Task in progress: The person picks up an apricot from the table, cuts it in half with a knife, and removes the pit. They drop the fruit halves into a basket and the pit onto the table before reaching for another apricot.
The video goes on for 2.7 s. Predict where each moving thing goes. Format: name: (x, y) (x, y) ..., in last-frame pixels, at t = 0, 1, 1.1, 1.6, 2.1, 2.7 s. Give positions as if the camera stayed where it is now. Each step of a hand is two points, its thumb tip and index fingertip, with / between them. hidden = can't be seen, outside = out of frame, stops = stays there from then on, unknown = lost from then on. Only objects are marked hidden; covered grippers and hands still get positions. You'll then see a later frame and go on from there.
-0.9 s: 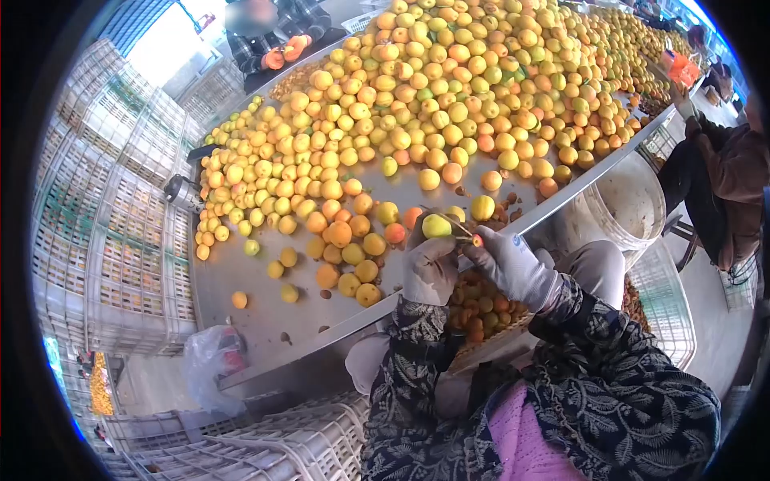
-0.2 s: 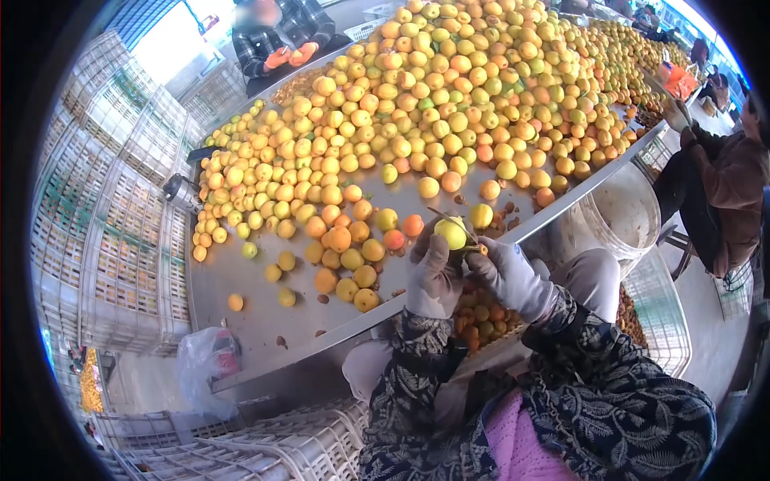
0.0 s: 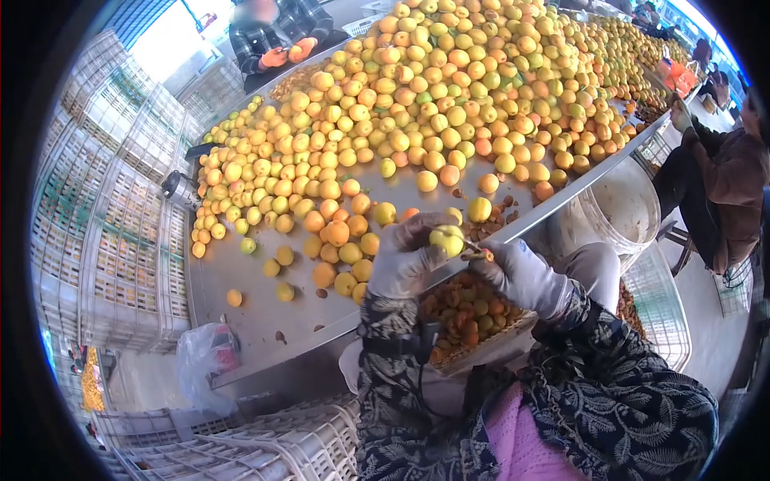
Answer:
yellow-green apricot: (446, 240) (447, 234) (449, 240) (467, 241) (466, 244) (460, 286)
small knife with orange handle: (476, 250) (480, 256) (479, 256) (491, 261) (494, 263) (502, 279)
left hand: (437, 246)/(444, 216) (452, 243)/(453, 219) (457, 248)/(455, 226) (468, 242)/(468, 228) (482, 251)/(468, 223) (478, 302)/(479, 279)
right hand: (476, 265)/(472, 258) (483, 268)/(471, 269) (480, 271)/(472, 269) (495, 272)/(468, 271) (500, 273)/(474, 282) (503, 294)/(512, 302)

